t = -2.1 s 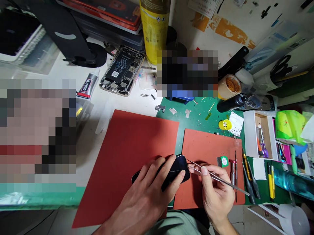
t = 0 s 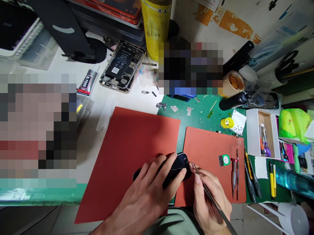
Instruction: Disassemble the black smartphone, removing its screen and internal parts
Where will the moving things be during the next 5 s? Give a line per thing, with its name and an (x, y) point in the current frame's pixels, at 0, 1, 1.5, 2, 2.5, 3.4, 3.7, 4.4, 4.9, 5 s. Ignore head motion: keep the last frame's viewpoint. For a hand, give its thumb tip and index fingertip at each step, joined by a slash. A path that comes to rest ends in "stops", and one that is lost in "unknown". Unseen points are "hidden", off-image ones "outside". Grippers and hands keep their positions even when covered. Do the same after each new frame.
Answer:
metal tweezers: (211, 196) (219, 181) (222, 179) (220, 174) (221, 176) (220, 185) (220, 185) (217, 187) stops
right hand: (196, 181)/(194, 177) (202, 170)/(202, 169) (204, 168)/(203, 169) (206, 166)/(204, 167) (205, 167)/(204, 169) (202, 172)/(202, 170) (201, 172)/(202, 170) (199, 174)/(201, 171) stops

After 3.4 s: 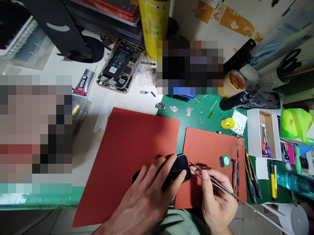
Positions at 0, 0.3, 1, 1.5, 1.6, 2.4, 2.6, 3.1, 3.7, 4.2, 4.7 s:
metal tweezers: (221, 187) (220, 187) (218, 190) (217, 190) (217, 190) (216, 197) (207, 200) (211, 201) (206, 202) (209, 199) (219, 172)
right hand: (202, 173)/(202, 172) (201, 174)/(202, 171) (199, 176)/(201, 172) (199, 176)/(201, 173) (199, 176)/(201, 173) (199, 179)/(199, 175) (194, 183)/(195, 178) (198, 184)/(197, 183) (194, 184)/(193, 180) (196, 181)/(194, 177) (203, 167)/(201, 165)

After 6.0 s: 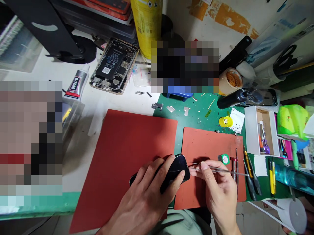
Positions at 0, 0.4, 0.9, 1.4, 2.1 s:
metal tweezers: (219, 170) (210, 201) (214, 195) (221, 177) (211, 196)
right hand: (203, 166)/(201, 165) (194, 184)/(193, 178) (195, 178)/(194, 173) (201, 168)/(199, 168) (194, 179)/(193, 173)

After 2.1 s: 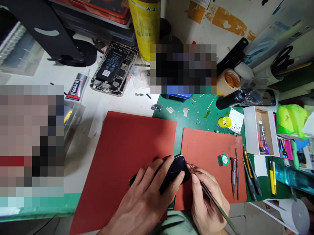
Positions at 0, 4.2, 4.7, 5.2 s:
black smartphone: (162, 174) hidden hidden (165, 189)
metal tweezers: (211, 196) (258, 175) stops
right hand: (194, 180)/(193, 174) (298, 223)/(277, 215) (294, 135)/(303, 133) (313, 128)/outside

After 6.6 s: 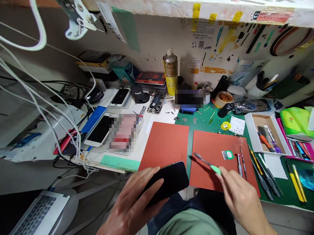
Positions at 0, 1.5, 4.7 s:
black smartphone: (165, 183) (188, 171) (174, 160)
green-handled toothbrush: (214, 169) (217, 184) hidden
left hand: (158, 191)/(163, 182) (191, 166)/(189, 173) (175, 67)/(170, 50)
right hand: (222, 185)/(216, 173) (199, 178)/(193, 180) unknown

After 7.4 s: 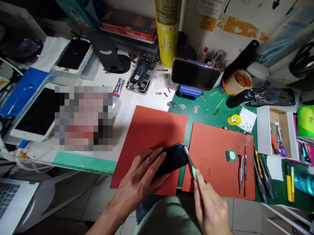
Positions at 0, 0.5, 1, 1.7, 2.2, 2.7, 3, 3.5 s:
green-handled toothbrush: (194, 172) (197, 180) (194, 173) (197, 181) (194, 171) (198, 181) (198, 182) (196, 175)

